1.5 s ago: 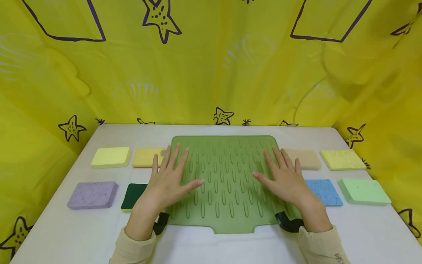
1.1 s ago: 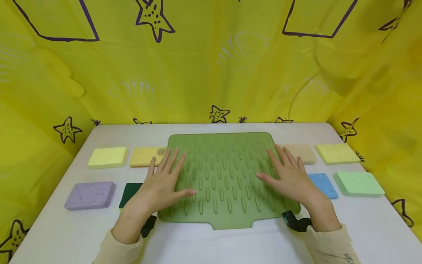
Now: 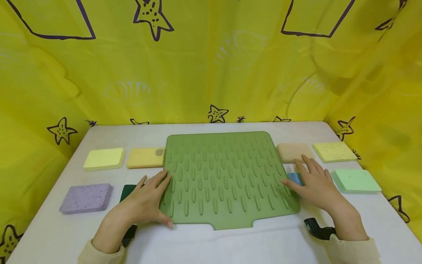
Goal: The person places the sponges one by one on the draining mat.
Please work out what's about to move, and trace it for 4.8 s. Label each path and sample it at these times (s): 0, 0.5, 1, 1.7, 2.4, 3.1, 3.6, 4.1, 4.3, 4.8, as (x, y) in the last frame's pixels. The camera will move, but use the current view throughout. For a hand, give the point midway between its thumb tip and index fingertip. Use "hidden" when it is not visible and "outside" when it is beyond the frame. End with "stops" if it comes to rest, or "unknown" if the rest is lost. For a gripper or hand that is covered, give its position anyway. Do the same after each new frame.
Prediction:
blue sponge: (309, 184) (309, 184) (309, 184) (309, 183) (309, 182) (306, 179) (299, 176) (285, 173) (281, 172) (262, 170)
right hand: (293, 169) (302, 174) (299, 178) (304, 178) (305, 178) (303, 174) (294, 172) (281, 173) (277, 173) (259, 173)

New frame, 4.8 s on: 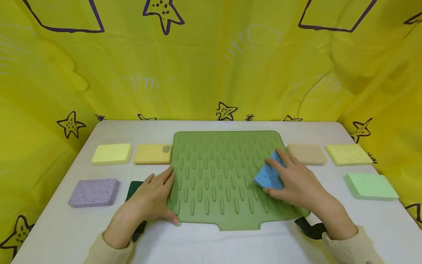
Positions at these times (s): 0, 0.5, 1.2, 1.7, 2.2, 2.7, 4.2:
blue sponge: (274, 173) (258, 175) (238, 179) (220, 183) (207, 189) (194, 192) (189, 192)
right hand: (268, 174) (252, 178) (233, 183) (216, 187) (203, 193) (191, 196) (189, 194)

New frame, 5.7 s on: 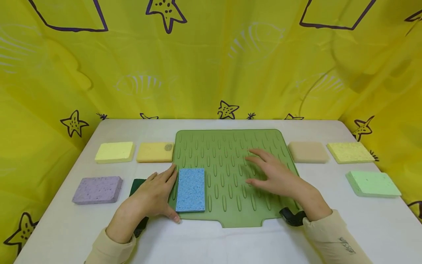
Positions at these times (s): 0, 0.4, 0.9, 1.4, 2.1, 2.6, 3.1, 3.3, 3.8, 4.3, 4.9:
right hand: (249, 170) (265, 167) (287, 168) (309, 162) (339, 163) (357, 169) (361, 176) (362, 175) stops

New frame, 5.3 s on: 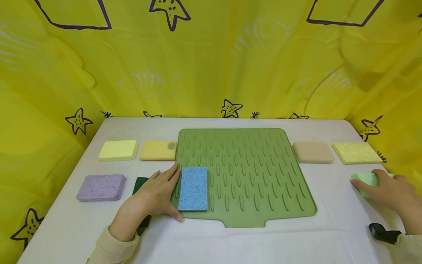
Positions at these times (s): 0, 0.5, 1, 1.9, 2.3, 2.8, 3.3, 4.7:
light green sponge: (376, 185) (370, 182) (365, 178) (356, 170) (343, 170) (329, 167) (323, 167) (289, 169)
right hand: (371, 176) (366, 174) (359, 170) (345, 168) (333, 170) (322, 169) (316, 170) (283, 175)

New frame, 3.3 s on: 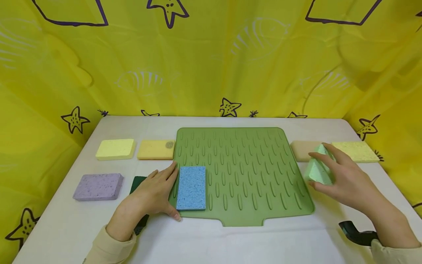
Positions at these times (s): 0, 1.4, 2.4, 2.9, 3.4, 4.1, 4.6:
light green sponge: (321, 166) (287, 168) (262, 175) (252, 180) (247, 182) (237, 184) (229, 185)
right hand: (314, 169) (281, 174) (256, 182) (245, 187) (240, 190) (230, 192) (221, 192)

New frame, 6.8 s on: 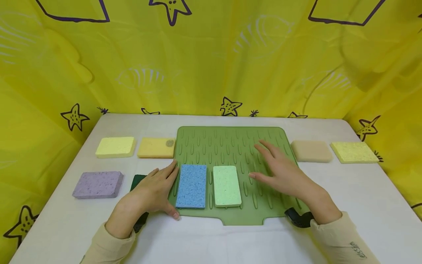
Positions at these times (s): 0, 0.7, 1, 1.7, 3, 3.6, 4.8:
right hand: (256, 159) (285, 146) (292, 144) (303, 142) (302, 145) (303, 145) (298, 143)

